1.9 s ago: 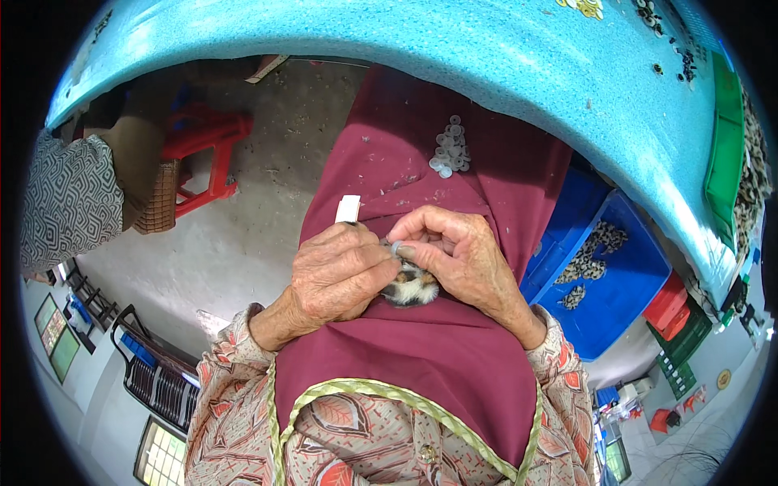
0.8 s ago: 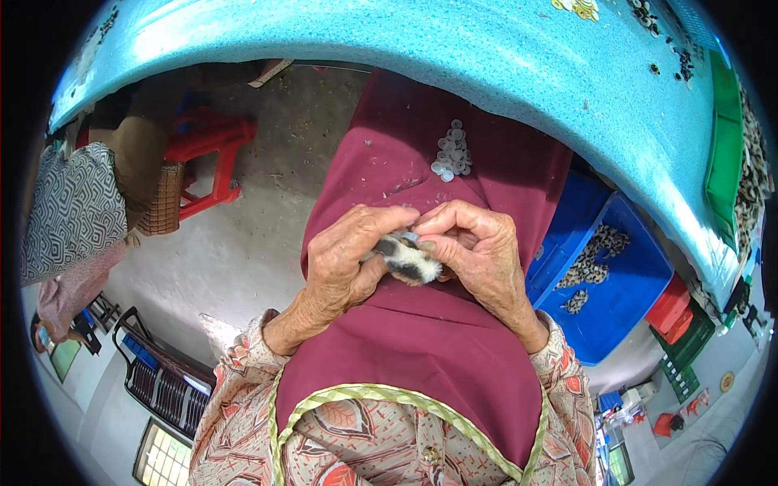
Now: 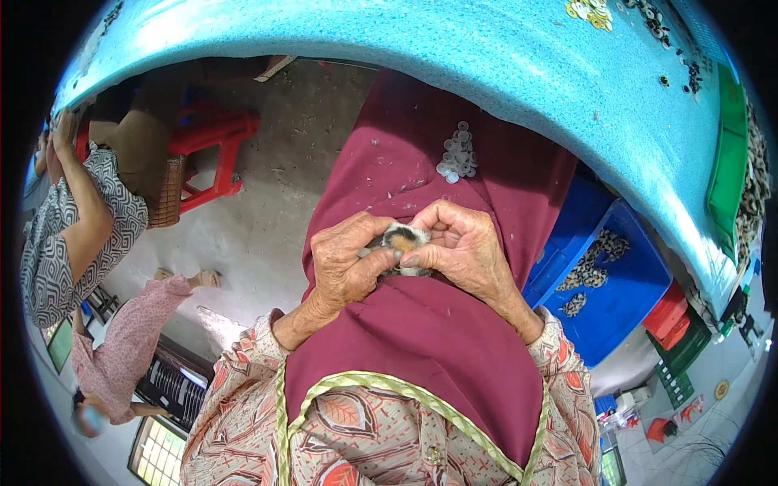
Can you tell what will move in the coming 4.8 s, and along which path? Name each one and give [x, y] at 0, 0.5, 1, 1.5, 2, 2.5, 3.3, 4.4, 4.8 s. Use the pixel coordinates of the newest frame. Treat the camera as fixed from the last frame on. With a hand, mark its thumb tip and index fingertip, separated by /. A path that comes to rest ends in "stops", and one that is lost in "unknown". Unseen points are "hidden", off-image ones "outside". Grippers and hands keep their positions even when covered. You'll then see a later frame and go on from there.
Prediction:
leopard-print plush toy: [402, 247] [400, 231] [405, 225] [400, 265] [408, 289] [405, 277] [391, 259] [400, 279] [404, 282]
small translucent plastic washer: hidden hidden hidden hidden [398, 260] [418, 254] hidden hidden hidden
left hand: [397, 250]/[394, 227] [399, 230]/[400, 214] [400, 216]/[397, 198] [391, 256]/[391, 248] [390, 288]/[392, 275] [386, 272]/[386, 264] [376, 286]/[391, 271] [383, 298]/[390, 280] [382, 301]/[393, 286]
right hand: [402, 255]/[414, 236] [406, 216]/[409, 204] [413, 206]/[416, 194] [410, 246]/[400, 232] [407, 270]/[404, 257] [425, 254]/[420, 253] [420, 283]/[414, 273] [419, 271]/[417, 263] [419, 281]/[412, 275]

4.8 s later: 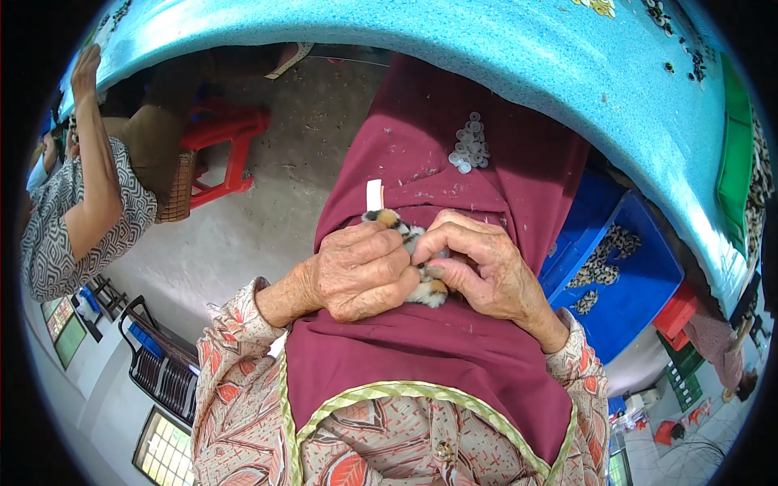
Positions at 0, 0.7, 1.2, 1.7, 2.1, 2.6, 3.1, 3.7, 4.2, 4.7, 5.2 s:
leopard-print plush toy: [418, 265] [425, 271] [428, 262] [429, 263] [435, 260] [438, 256] [434, 255] [427, 210] [419, 206] [407, 192] [398, 198]
small translucent plastic washer: hidden [455, 249] [458, 228] [440, 242] [441, 241] [441, 240] [433, 241] hidden hidden hidden hidden
left hand: [395, 285]/[407, 267] [412, 254]/[424, 240] [411, 259]/[421, 245] [405, 272]/[424, 256] [410, 260]/[427, 245] [410, 255]/[426, 239] [407, 250]/[421, 236] [427, 213]/[435, 194] [420, 200]/[418, 190] [404, 175]/[410, 169] [397, 185]/[405, 176]
right hand: [434, 263]/[427, 256] [444, 257]/[441, 251] [452, 235]/[452, 224] [448, 242]/[439, 229] [442, 238]/[437, 234] [450, 235]/[440, 234] [442, 244]/[437, 238] [441, 204]/[436, 213] [427, 231]/[443, 213] [410, 191]/[429, 179] [402, 190]/[413, 180]

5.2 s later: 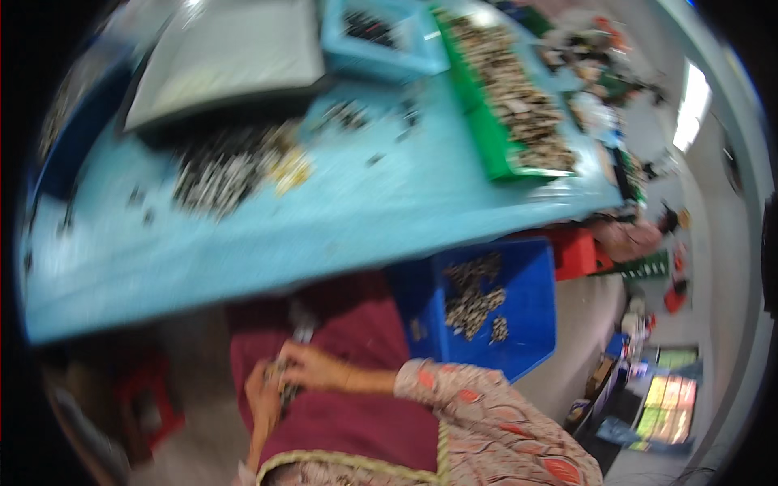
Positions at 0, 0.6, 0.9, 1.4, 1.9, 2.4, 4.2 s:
leopard-print plush toy: [282, 382] [288, 376] [294, 378] [295, 377] [308, 388] [314, 384] [326, 370]
left hand: [277, 373]/[278, 364] [280, 367]/[281, 360] [281, 367]/[284, 354] [278, 365]/[291, 357] [286, 371]/[303, 366] [302, 383]/[307, 366] [326, 366]/[323, 348]
right hand: [280, 376]/[283, 365] [294, 367]/[292, 360] [295, 348]/[296, 349] [293, 343]/[290, 350] [290, 355]/[293, 358] [302, 354]/[309, 360] [326, 332]/[327, 349]

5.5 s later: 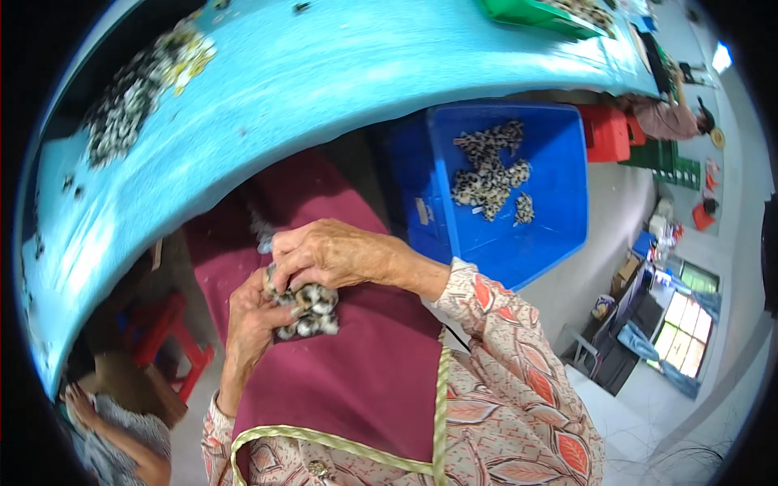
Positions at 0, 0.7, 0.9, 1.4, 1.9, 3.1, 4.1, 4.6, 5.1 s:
leopard-print plush toy: [304, 304] [499, 203] [499, 203] hidden hidden hidden hidden hidden hidden
leopard-print plush toy: hidden hidden hidden hidden outside [260, 281] [251, 300] [265, 286] [246, 287]
left hand: [298, 307]/[293, 274] [298, 246]/[297, 234] [294, 241]/[292, 230] [293, 217]/[294, 208] [288, 220]/[287, 209] [207, 266]/[238, 236] [231, 289]/[234, 269] [235, 280]/[226, 265] [221, 270]/[241, 249]
right hand: [299, 285]/[284, 281] [538, 203]/[540, 196] [577, 94]/[574, 90] outside outside [270, 219]/[260, 211] [258, 270]/[251, 251] [258, 238]/[256, 229] [250, 241]/[248, 214]

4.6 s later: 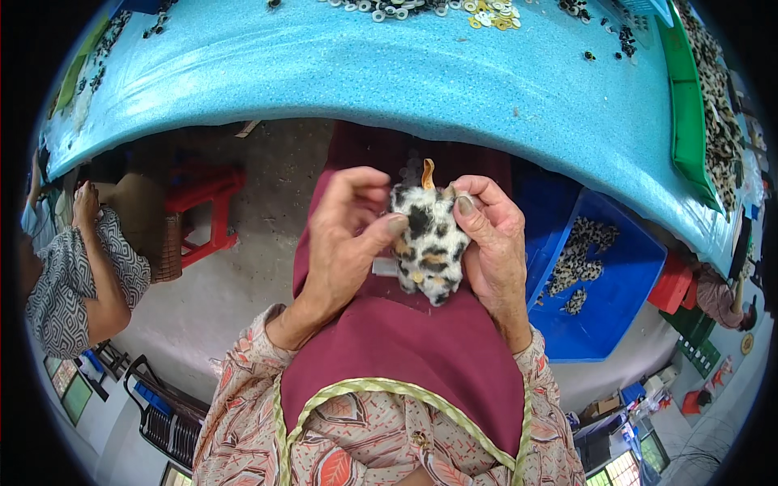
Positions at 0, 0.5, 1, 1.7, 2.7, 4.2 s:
leopard-print plush toy: [428, 241] [403, 228] [416, 242] [419, 244] [410, 197] [393, 191]
left hand: [407, 216]/[396, 195] [398, 197]/[416, 191] [395, 201]/[422, 203] [404, 212]/[424, 209] [401, 174]/[407, 170] [382, 168]/[393, 163]
right hand: [458, 198]/[452, 187] [450, 195]/[452, 170] [430, 203]/[432, 204] [435, 205]/[436, 210] [623, 40]/[617, 27] [601, 49]/[594, 37]

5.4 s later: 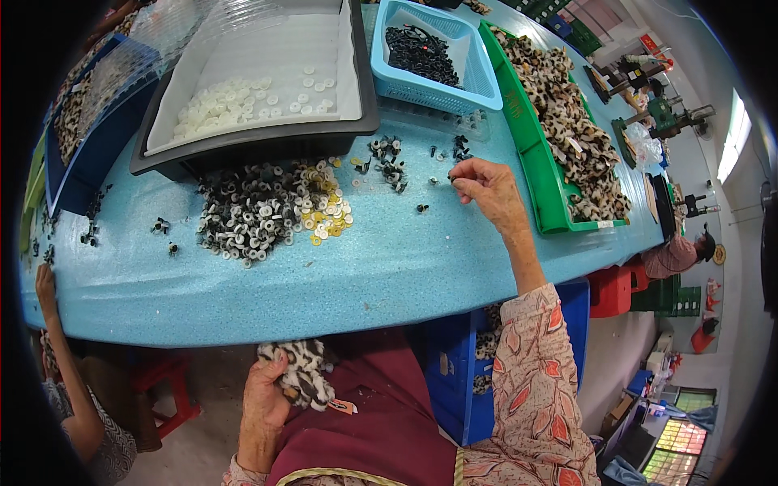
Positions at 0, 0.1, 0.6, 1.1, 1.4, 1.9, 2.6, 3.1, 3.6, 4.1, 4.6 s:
leopard-print plush toy: [300, 371] [300, 371] [301, 371] [301, 370] [303, 370] [302, 371] [299, 371] [296, 371] [316, 386] [326, 363] [326, 363]
small black plastic toy eye: [452, 177] [447, 174] [435, 181] [436, 182] [435, 182] [431, 193] [425, 207] [425, 207] [425, 207] [448, 197] [482, 185]
left hand: [281, 356]/[286, 352] [280, 357]/[285, 352] [281, 354]/[286, 348] [281, 354]/[287, 345] [282, 352]/[290, 343] [281, 353]/[289, 344] [278, 353]/[287, 343] [276, 353]/[282, 344] [314, 381]/[307, 366] [408, 206]/[408, 198] [431, 174]/[425, 170]
right hand: [457, 180]/[453, 176] [452, 178]/[448, 173] [442, 183]/[437, 176] [442, 184]/[436, 177] [443, 184]/[437, 176] [443, 184]/[437, 176] [446, 193]/[437, 180] [459, 191]/[453, 180] [434, 207]/[429, 198] [445, 197]/[440, 189] [475, 187]/[469, 181]

